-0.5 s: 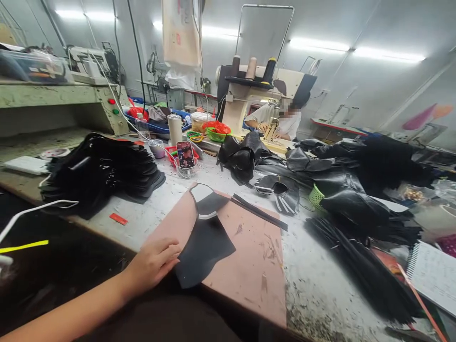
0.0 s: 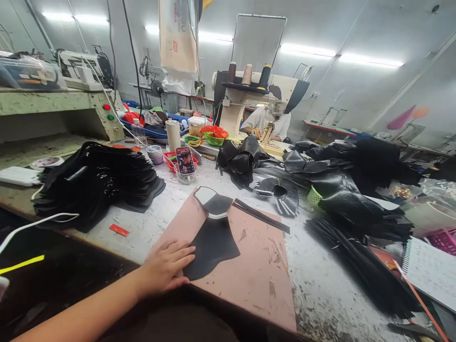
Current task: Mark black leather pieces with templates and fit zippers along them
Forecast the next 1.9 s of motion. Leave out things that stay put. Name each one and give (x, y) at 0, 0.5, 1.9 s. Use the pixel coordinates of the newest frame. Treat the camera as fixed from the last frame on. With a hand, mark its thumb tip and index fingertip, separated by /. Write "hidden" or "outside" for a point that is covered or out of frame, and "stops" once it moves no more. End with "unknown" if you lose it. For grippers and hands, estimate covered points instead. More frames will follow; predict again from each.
black leather piece: (214, 235) (201, 233) (204, 228)
white template patch: hidden (290, 291) (191, 256)
left hand: (188, 279)/(194, 260) (163, 260)/(169, 256) (161, 262)/(168, 262)

